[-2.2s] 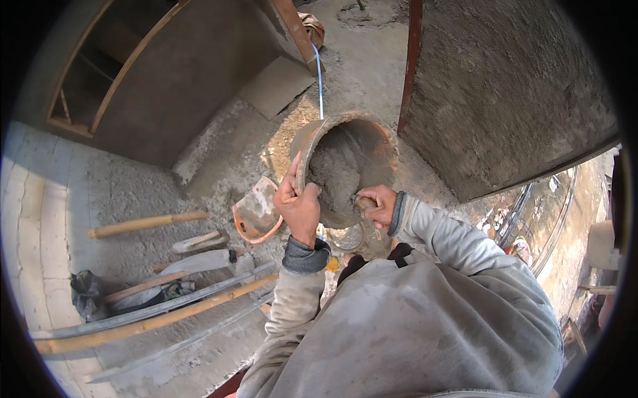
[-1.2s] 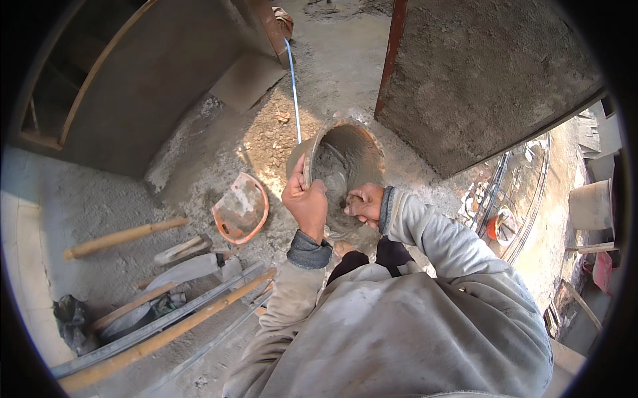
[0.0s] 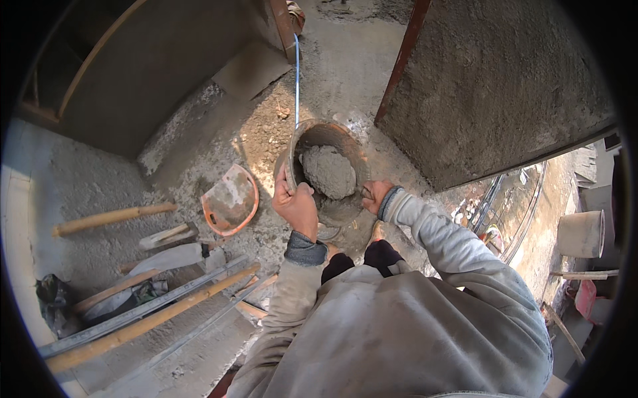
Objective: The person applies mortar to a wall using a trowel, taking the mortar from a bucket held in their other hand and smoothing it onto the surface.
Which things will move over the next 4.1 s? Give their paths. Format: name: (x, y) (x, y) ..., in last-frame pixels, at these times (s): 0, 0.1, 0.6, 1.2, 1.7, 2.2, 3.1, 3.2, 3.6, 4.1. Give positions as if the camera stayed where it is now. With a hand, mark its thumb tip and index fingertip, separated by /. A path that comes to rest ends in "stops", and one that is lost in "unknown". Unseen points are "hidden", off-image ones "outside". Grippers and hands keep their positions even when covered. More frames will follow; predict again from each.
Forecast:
mortar-crusted bucket: (326, 172) (329, 178) (313, 206) (331, 166) (302, 115) (311, 32) (307, 13) (304, 9) outside (291, 7)
wooden-handled steel trowel: (344, 183) (348, 186) (404, 129) (359, 169) (310, 137) (309, 63) (340, 48) (354, 60) (383, 72) (389, 61)
left hand: (302, 180)/(293, 188) (306, 193)/(302, 188) (294, 229)/(287, 235) (302, 181)/(292, 187) (278, 122)/(276, 113) (284, 45)/(279, 40) (288, 8)/(285, 2) (284, 2)/outside outside outside
right hand: (364, 203)/(368, 195) (367, 205)/(371, 197) (426, 131)/(425, 134) (378, 192)/(377, 182) (329, 162)/(328, 154) (323, 81)/(325, 80) (318, 58)/(325, 55) (324, 62)/(338, 62) (386, 46)/(383, 63) (386, 49)/(385, 53)

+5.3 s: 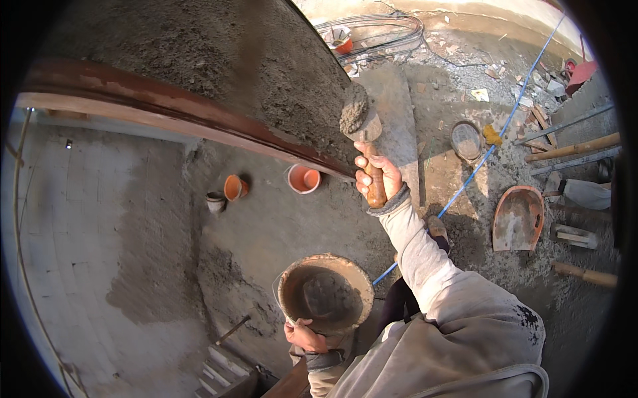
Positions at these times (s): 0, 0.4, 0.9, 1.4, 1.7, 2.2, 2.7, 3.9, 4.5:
mortar-crusted bucket: (325, 296) (344, 256) (339, 240) (346, 247) (348, 250) stops
wooden-handled steel trowel: (366, 139) (429, 153) (387, 145) (348, 160) (306, 155) (395, 161) (376, 178) (386, 181) (381, 187)
left hand: (305, 322)/(298, 324) (328, 279)/(324, 280) (333, 260)/(329, 262) (341, 263)/(338, 267) (342, 269)/(339, 272) (337, 273)/(337, 273) stops
right hand: (376, 157)/(360, 146) (424, 178)/(423, 160) (362, 160)/(373, 146) (339, 174)/(339, 169) (293, 173)/(288, 166) (389, 170)/(386, 156) (379, 195)/(375, 189) (399, 197)/(394, 187) (387, 198)/(389, 194)

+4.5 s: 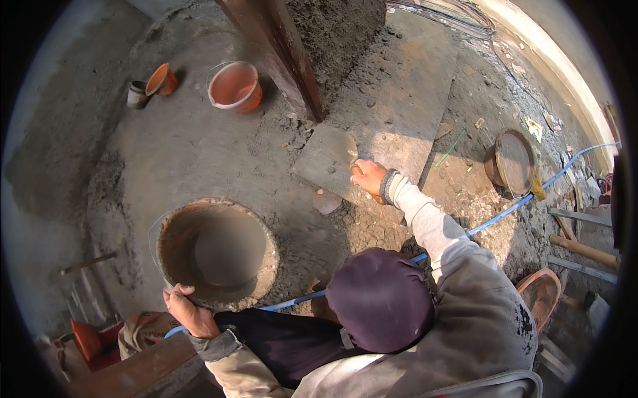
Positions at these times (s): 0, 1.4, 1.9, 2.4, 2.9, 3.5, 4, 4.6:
mortar-crusted bucket: (217, 254) (218, 258) (220, 249) (214, 259) (213, 262) (218, 266) (212, 265) (237, 241)
wooden-handled steel trowel: (351, 155) (370, 106) (355, 141) (370, 88) (430, 150) (338, 117) (461, 133) (381, 144)
left hand: (186, 290)/(179, 287) (182, 292)/(177, 287) (184, 283)/(179, 273) (178, 295)/(170, 282) (180, 299)/(170, 290) (184, 304)/(171, 293) (181, 299)/(169, 294) (206, 273)/(194, 262)
right hand: (353, 179)/(358, 175) (372, 115)/(366, 117) (360, 156)/(354, 156) (371, 103)/(370, 103) (406, 147)/(407, 151) (328, 126)/(329, 126) (450, 136)/(451, 127) (415, 205)/(401, 175)

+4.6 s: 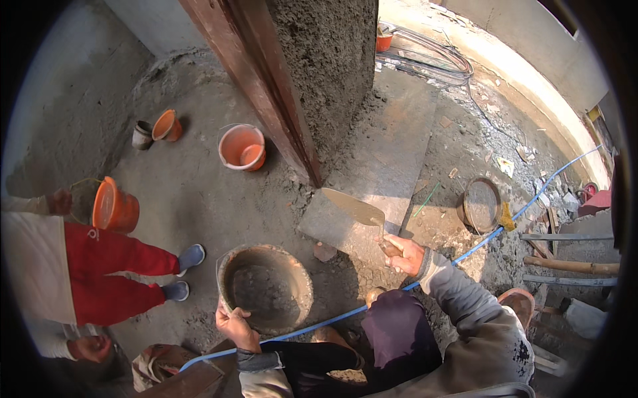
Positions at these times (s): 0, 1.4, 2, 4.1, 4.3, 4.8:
mortar-crusted bucket: (265, 290) hidden hidden outside outside hidden
wooden-handled steel trowel: (368, 219) hidden hidden outside (359, 144) hidden

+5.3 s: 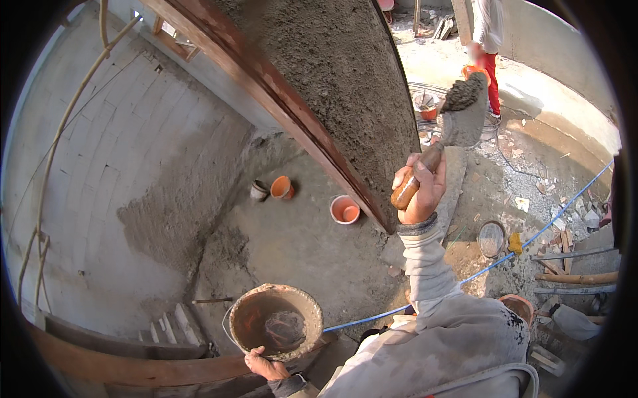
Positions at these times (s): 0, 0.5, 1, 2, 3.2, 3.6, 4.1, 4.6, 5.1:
mortar-crusted bucket: (276, 322) (298, 272) (290, 231) (285, 278) (290, 343) (303, 337) (274, 350) (279, 339) (276, 311)
wooden-handled steel trowel: (449, 134) (346, 266) (330, 243) (377, 197) (374, 177) (370, 152) (485, 158) (485, 302) (507, 296)
left hand: (263, 350)/(257, 350) (283, 285)/(274, 274) (278, 251)/(273, 262) (261, 295)/(260, 296) (247, 376)/(246, 370) (257, 360)/(255, 357) (262, 359)/(260, 355) (295, 343)/(293, 343) (269, 325)/(276, 323)
right hand: (425, 162)/(433, 140) (378, 283)/(365, 262) (358, 261)/(348, 243) (405, 240)/(382, 217) (369, 178)/(369, 179) (365, 154)/(362, 155) (445, 165)/(463, 158) (481, 315)/(482, 311) (496, 325)/(501, 316)

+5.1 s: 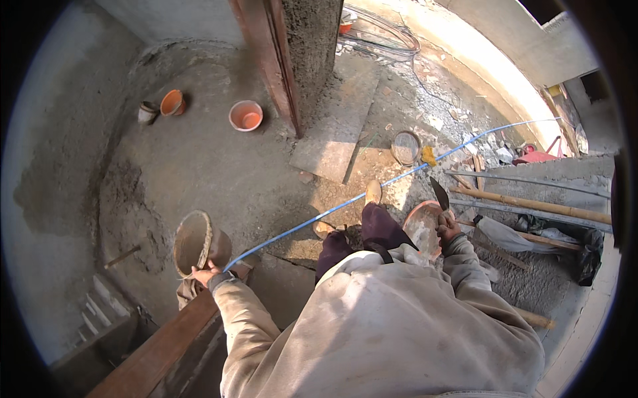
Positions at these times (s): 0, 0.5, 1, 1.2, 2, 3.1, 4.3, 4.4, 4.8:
mortar-crusted bucket: (200, 246) (209, 174) (209, 174) (209, 174) (209, 174) hidden hidden hidden hidden
wooden-handled steel trowel: (442, 201) (439, 249) (462, 199) (457, 142) hidden (402, 110) (397, 135) (402, 132) (415, 140)
left hand: (190, 267)/(195, 261) (253, 237)/(255, 238) (311, 212)/(313, 213) (327, 201)/(327, 201) (350, 150)/(342, 154) (457, 150)/(455, 153) (418, 147)/(414, 144) stops
right hand: (436, 227)/(437, 219) (434, 262)/(435, 262) (459, 216)/(461, 212) (460, 163)/(461, 161) (442, 108)/(441, 106) (408, 99)/(400, 98) (403, 121)/(398, 126) (409, 125)/(407, 125) (409, 131)/(414, 131)

